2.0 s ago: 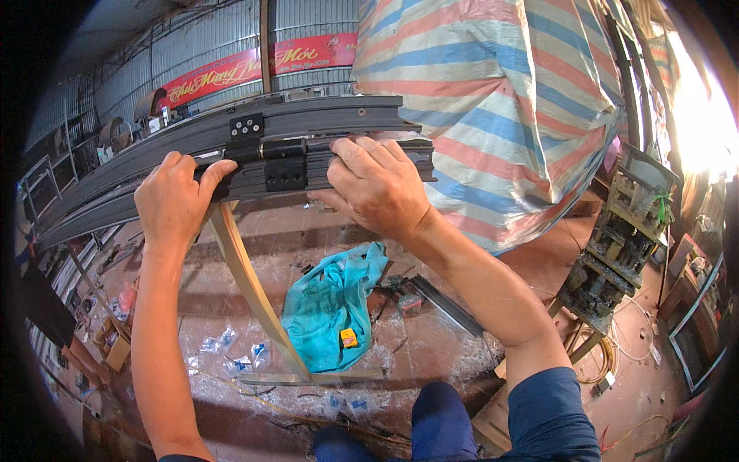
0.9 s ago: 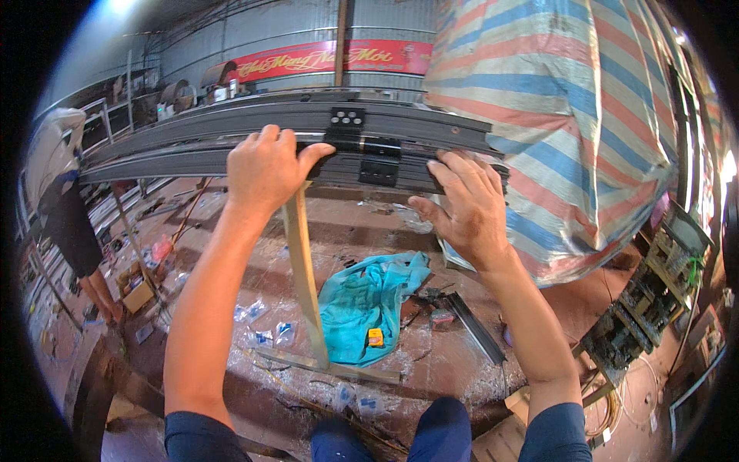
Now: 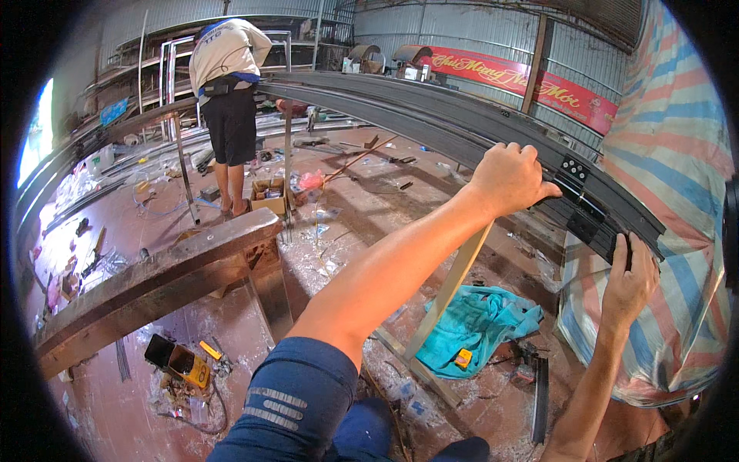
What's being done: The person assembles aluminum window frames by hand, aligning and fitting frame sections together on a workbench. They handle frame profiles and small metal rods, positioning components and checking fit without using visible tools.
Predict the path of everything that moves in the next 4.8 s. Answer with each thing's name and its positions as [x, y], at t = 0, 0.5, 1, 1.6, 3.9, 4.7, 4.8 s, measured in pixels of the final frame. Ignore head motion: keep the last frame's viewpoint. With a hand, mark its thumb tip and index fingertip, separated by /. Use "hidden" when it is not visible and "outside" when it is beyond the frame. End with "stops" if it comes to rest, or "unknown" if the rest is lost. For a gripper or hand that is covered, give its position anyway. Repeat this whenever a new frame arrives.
long dark grey aluminum profile with black hinge: [468, 150] [465, 143] [486, 149] stops
left hand: [557, 196]/[525, 175] [556, 182]/[527, 163] [528, 184]/[491, 179] [479, 184]/[460, 191] [489, 182]/[480, 184] [486, 176]/[479, 176] [487, 175]/[481, 176]
right hand: [621, 241]/[631, 233] [615, 269]/[622, 256] [471, 427]/[474, 422] [473, 439]/[474, 438] [456, 426]/[455, 429] [463, 422]/[459, 425] [463, 422]/[459, 425]

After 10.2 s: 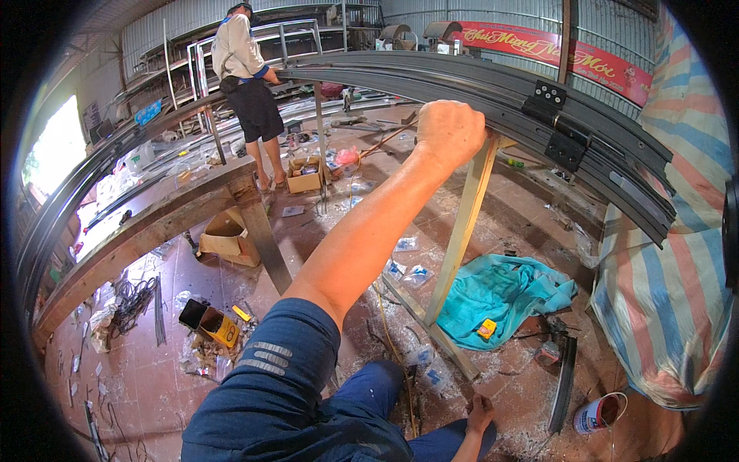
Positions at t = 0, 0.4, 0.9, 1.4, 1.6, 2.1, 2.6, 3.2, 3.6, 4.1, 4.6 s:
long dark grey aluminum profile with black hinge: [460, 96] [460, 96] [460, 96] [460, 96] [460, 96] [458, 102] [403, 101] [449, 104] [458, 103] [473, 105] [458, 102]
left hand: [477, 130]/[461, 130] [477, 128]/[463, 131] [480, 126]/[467, 128] [475, 132]/[462, 131] [469, 136]/[458, 131] [509, 148]/[476, 125] [540, 151]/[517, 127] [555, 141]/[524, 126] [557, 134]/[519, 134] [555, 153]/[517, 137] [556, 148]/[519, 133]
right hand: [479, 393]/[472, 401] [480, 394]/[474, 400] [481, 394]/[476, 401] [479, 393]/[474, 400] [478, 396]/[474, 398] [571, 319]/[580, 309] [599, 189]/[616, 166] [603, 163]/[611, 164] [632, 195]/[643, 188] [580, 192]/[611, 167] [575, 192]/[610, 163]

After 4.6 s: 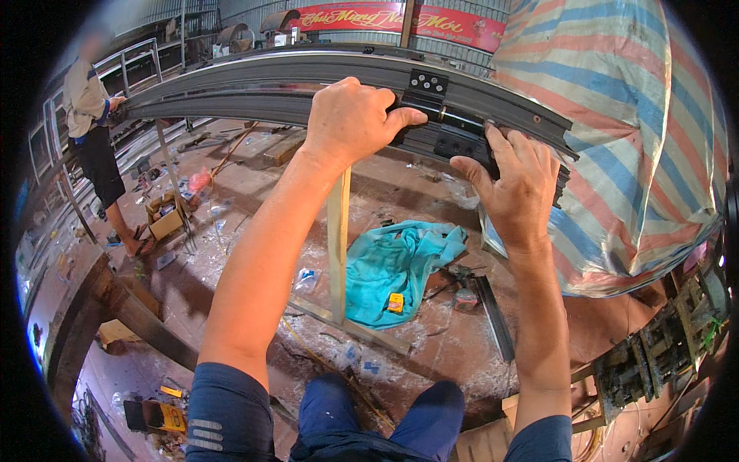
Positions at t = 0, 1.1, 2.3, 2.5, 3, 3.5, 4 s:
long dark grey aluminum profile with black hinge: [312, 110] [292, 117] [308, 121] [311, 120] [307, 114] [304, 116] [294, 122]
left hand: [424, 122]/[378, 115] [428, 111]/[390, 112] [429, 105]/[390, 107] stops
right hand: [457, 164]/[491, 126] [463, 153]/[492, 133] [471, 124]/[495, 138] [481, 114]/[499, 137] [474, 126]/[490, 111] [481, 145]/[484, 137] [469, 123]/[473, 120]

